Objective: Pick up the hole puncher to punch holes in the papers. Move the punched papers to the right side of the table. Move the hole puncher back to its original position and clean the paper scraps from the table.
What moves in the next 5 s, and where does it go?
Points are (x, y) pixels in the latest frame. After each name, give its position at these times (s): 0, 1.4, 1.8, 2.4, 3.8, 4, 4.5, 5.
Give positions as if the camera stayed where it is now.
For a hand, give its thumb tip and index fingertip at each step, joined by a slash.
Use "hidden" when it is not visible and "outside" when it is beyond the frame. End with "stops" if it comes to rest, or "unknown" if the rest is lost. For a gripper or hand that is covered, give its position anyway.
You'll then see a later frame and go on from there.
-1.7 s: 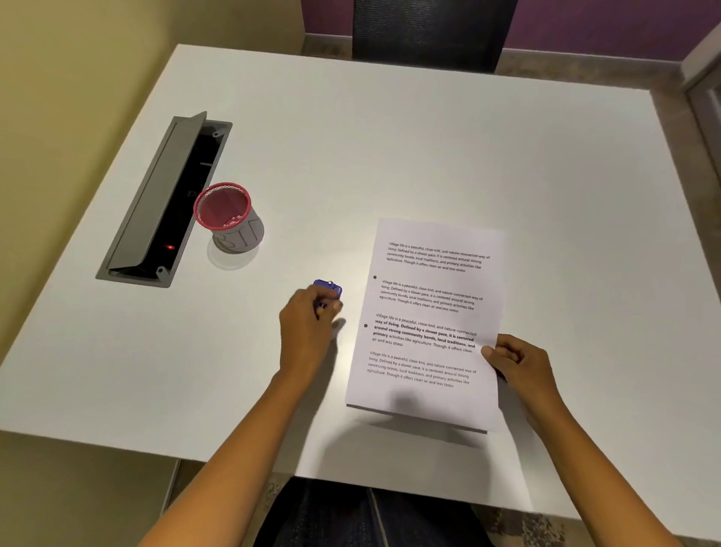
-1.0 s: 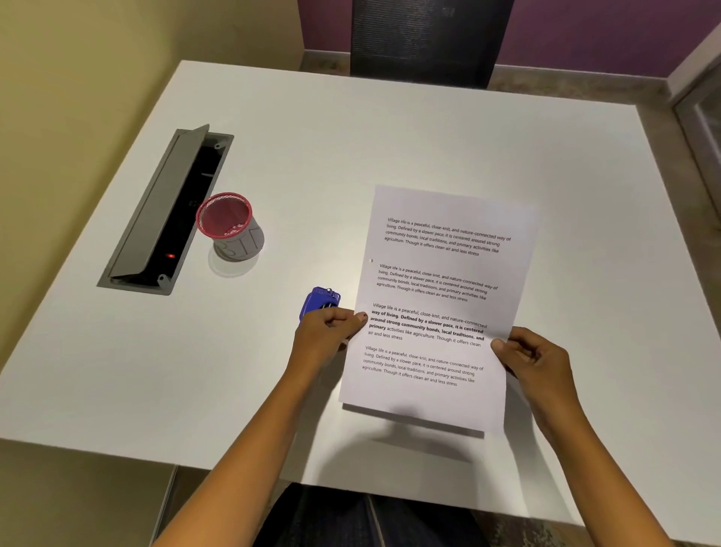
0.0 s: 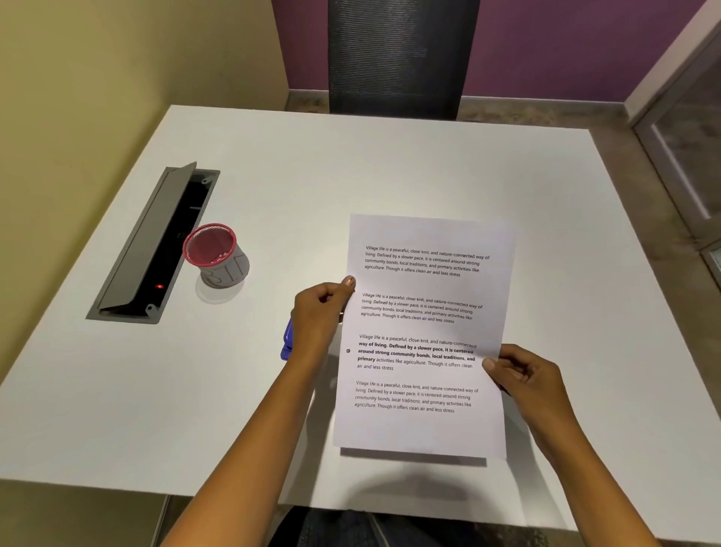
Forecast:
printed white papers: (426, 334) (525, 257) (529, 260) (524, 266) (536, 260) stops
blue hole puncher: (290, 337) (290, 337) (290, 337) (290, 337) (290, 337) (309, 330) (292, 329) (181, 362)
left hand: (352, 279)/(355, 297) (471, 250)/(474, 258) (483, 254)/(489, 264) (480, 258)/(481, 262) (299, 316)/(281, 311) (293, 315)/(292, 316) (268, 319)/(271, 316) (161, 355)/(163, 353)
right hand: (485, 364)/(481, 352) (583, 269)/(586, 266) (586, 264)/(590, 262) (584, 274)/(590, 271) (412, 366)/(438, 335) (410, 368)/(432, 337) stops

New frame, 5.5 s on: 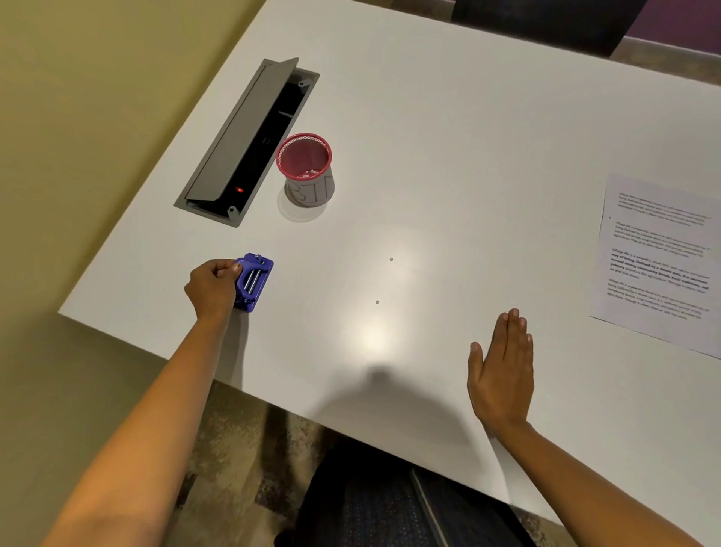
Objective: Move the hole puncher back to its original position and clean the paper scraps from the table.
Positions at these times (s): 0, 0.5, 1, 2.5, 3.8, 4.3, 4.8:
tiny round paper scrap: (377, 302) (377, 302) hidden (342, 323) hidden hidden hidden
left hand: (234, 268)/(233, 266) (338, 302)/(344, 301) (376, 299)/(373, 296) (348, 314)/(356, 312) (381, 309)/(389, 310) (371, 307)/(390, 299) (333, 304)/(330, 281)
right hand: (482, 345)/(510, 319) (459, 308)/(453, 302) (405, 266)/(404, 268) (406, 255)/(399, 259) (401, 309)/(392, 309) (407, 305)/(389, 307) (409, 295)/(408, 294)

